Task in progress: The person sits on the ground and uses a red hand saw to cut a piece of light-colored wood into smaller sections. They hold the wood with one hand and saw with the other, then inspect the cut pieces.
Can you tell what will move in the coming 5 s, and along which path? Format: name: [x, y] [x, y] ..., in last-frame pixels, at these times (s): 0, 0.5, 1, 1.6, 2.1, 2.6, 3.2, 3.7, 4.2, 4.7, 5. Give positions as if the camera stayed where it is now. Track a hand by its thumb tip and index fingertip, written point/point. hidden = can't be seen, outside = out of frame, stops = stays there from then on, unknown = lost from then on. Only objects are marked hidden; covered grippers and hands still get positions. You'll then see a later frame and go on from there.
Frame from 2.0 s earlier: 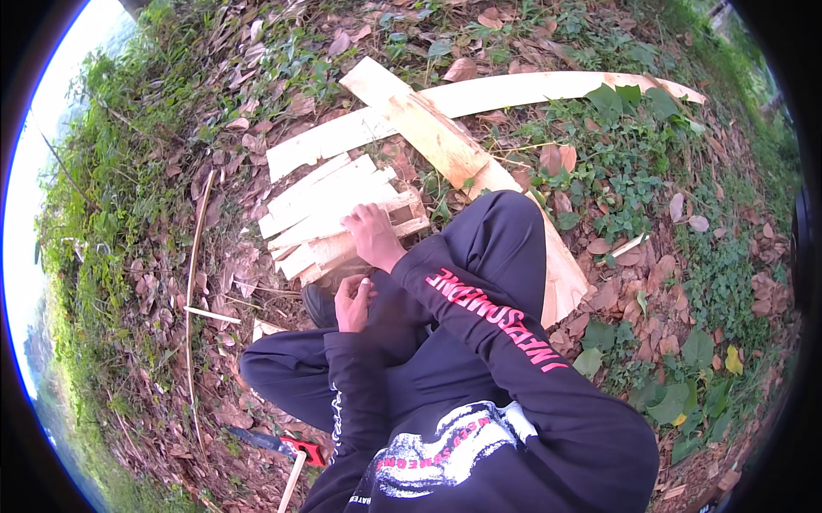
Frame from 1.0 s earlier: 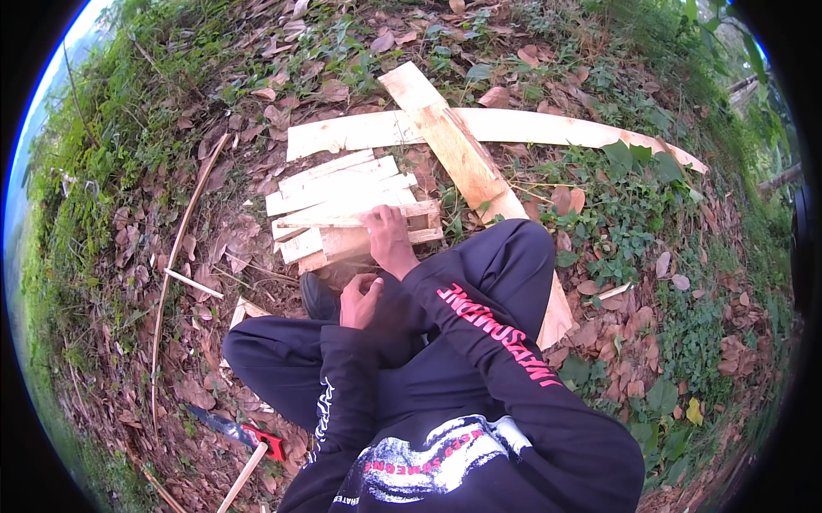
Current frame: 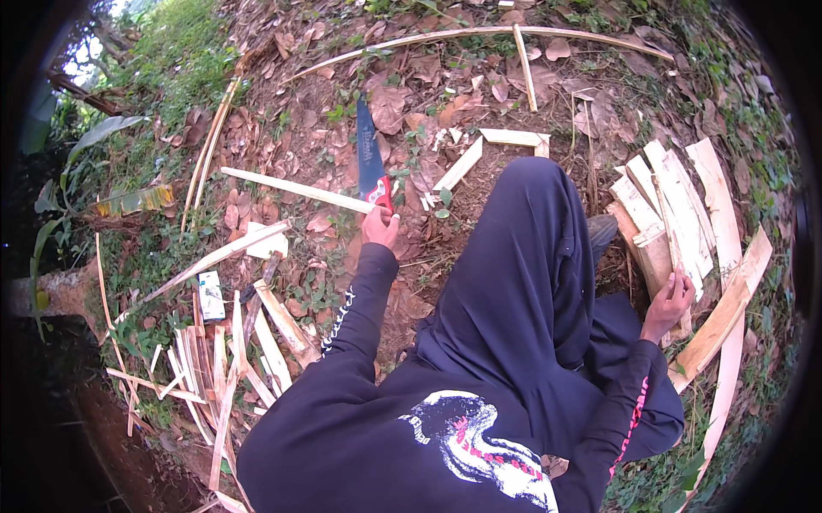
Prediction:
red-handled hand saw: [374, 180] [374, 178] [336, 148] [671, 169] [677, 238] [658, 273] [654, 258] [646, 248] stops
thin light wood strip: [673, 250] [673, 253] [667, 245] [676, 247] [668, 264] [670, 249] [670, 252] [665, 238] [662, 231] [660, 236] [657, 236]
left hand: [394, 215]/[387, 213] [392, 217]/[382, 212] [314, 170]/[311, 180] [600, 207]/[599, 197] [624, 263]/[618, 260] [597, 290]/[590, 286] [608, 289]/[603, 285] [606, 285]/[601, 279] [610, 289]/[603, 282] [604, 290]/[597, 284] [606, 295]/[598, 287]
right hand: [673, 276]/[681, 264] [674, 272]/[679, 264] [668, 272]/[673, 265] [670, 267]/[676, 259] [666, 260]/[672, 254] [663, 241]/[673, 235] [670, 258]/[671, 257] [672, 239]/[671, 242] [680, 230]/[671, 242] stops

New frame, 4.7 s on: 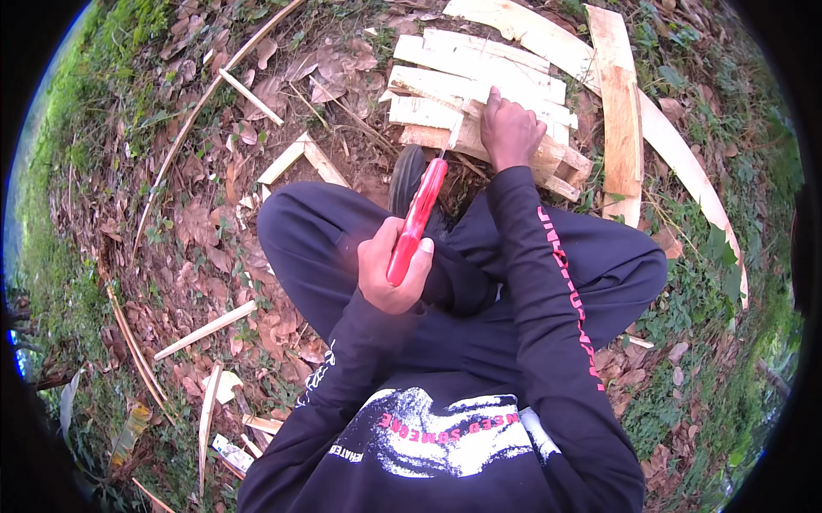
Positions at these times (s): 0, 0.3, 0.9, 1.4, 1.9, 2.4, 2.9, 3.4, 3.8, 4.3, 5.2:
red-handled hand saw: [439, 164] [439, 163] [451, 147] [454, 141] [453, 147] [442, 165] [459, 139] [462, 130] [460, 131] [450, 156] [440, 179]
left hand: [427, 240]/[418, 238] [432, 243]/[423, 239] [439, 229]/[431, 225] [437, 221]/[430, 215] [436, 226]/[430, 225] [428, 243]/[420, 241] [441, 218]/[435, 217] [451, 205]/[440, 209] [444, 207]/[441, 207] [429, 236]/[421, 238] [422, 256]/[415, 255]

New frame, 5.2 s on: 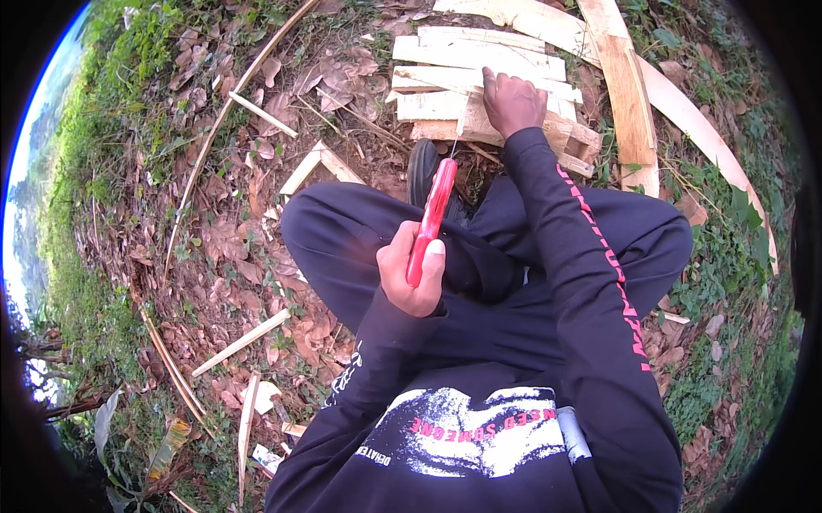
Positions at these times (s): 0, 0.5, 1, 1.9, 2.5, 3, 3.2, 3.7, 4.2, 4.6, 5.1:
red-handled hand saw: [448, 164] [458, 125] [409, 136] [448, 143] [443, 142] [451, 113] [452, 128] [458, 124] [454, 122] [458, 114] [458, 115]
left hand: [439, 241]/[434, 242] [448, 198]/[447, 202] [412, 221]/[410, 218] [437, 229]/[437, 224] [429, 236]/[429, 235] [439, 196]/[437, 206] [438, 212]/[441, 218] [451, 213]/[444, 219] [445, 211]/[440, 214] [451, 195]/[444, 208] [447, 198]/[443, 212]

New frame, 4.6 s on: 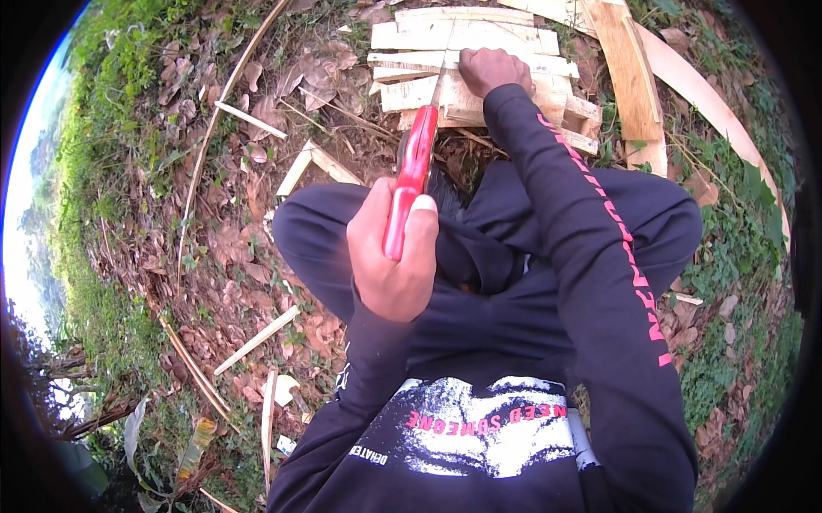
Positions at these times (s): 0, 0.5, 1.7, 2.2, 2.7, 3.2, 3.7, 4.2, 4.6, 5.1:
red-handled hand saw: [428, 112] [427, 114] [401, 162] [413, 148] [416, 131] [402, 165] [414, 110] [399, 161] [425, 93] [398, 154]
left hand: [426, 200]/[421, 214] [421, 205]/[419, 219] [379, 271]/[387, 274] [406, 237]/[405, 250] [446, 220]/[430, 230] [425, 245]/[416, 250] [442, 191]/[425, 214] [418, 236]/[408, 252] [423, 189]/[413, 211] [410, 219]/[406, 237]

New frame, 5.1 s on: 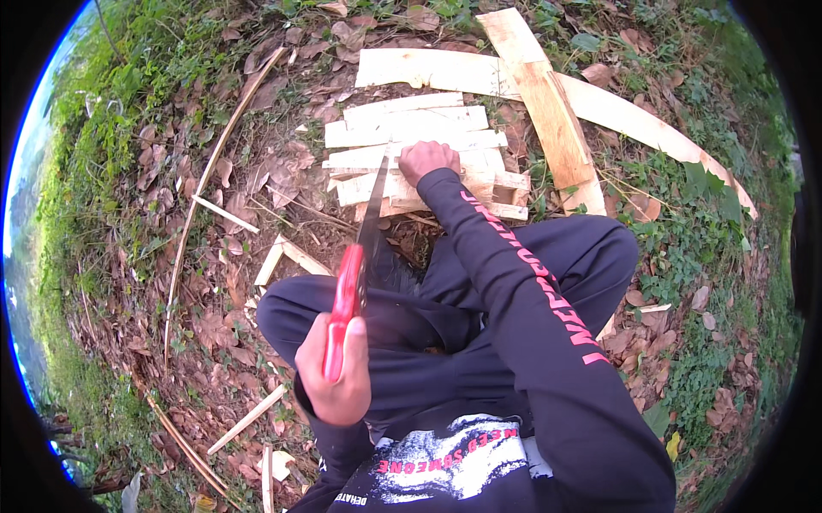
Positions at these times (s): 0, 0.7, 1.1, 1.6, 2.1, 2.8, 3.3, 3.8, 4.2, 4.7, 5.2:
red-handled hand saw: [357, 250] [381, 201] [375, 231] [361, 209] [359, 257] [368, 219] [373, 268] [372, 208] [358, 289] [285, 270] [310, 281]
thin light wood strip: [414, 151] [421, 151] [421, 150] [419, 148] [420, 148] [421, 149] [430, 144] [430, 142] [423, 147] [415, 197] [415, 197]
left hand: [371, 300]/[370, 314] [384, 273]/[380, 290] [385, 292]/[379, 306] [380, 280]/[373, 296] [374, 313]/[371, 322] [386, 290]/[379, 302] [393, 319]/[385, 331] [401, 275]/[393, 285] [379, 360]/[368, 369] [311, 349]/[320, 347] [318, 354]/[328, 353]
right hand: [411, 148]/[420, 159] [419, 146]/[427, 158] [421, 147]/[428, 161] [423, 143]/[434, 154] [423, 142]/[438, 152] [421, 141]/[437, 150] [431, 133]/[448, 141] [428, 138]/[444, 147] [426, 137]/[441, 143] [419, 177]/[422, 159] [434, 211]/[424, 193]

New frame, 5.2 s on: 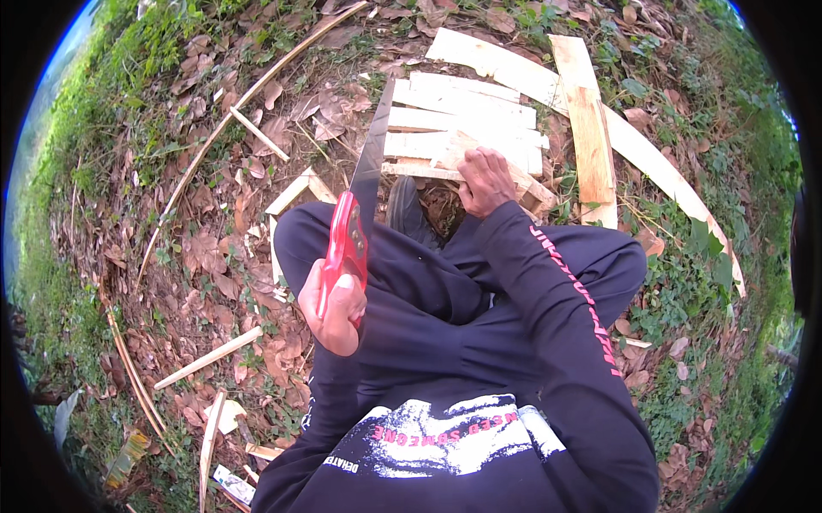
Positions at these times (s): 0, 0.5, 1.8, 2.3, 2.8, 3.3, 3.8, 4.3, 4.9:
red-handled hand saw: [357, 199] [374, 196] [432, 162] [425, 171] [431, 171] [439, 160] [431, 156] [428, 157] [404, 159]
thin light wood strip: [452, 174] [470, 141] [456, 140] [453, 143] [452, 143] [448, 143] [445, 148] [446, 147] [441, 165]
left hand: [343, 278]/[349, 282] [343, 285]/[357, 282] [414, 221]/[415, 230] [402, 230]/[405, 238] [412, 231]/[412, 237] [418, 220]/[419, 227] [417, 220]/[417, 229] [410, 226]/[413, 227] [393, 234]/[398, 230]
right hand: [467, 186]/[464, 167] [466, 147]/[469, 134] [462, 144]/[463, 139] [456, 154]/[461, 140] [463, 124]/[467, 140] [462, 130]/[462, 145] [464, 127]/[467, 142] [464, 125]/[466, 142] [455, 151]/[473, 138]

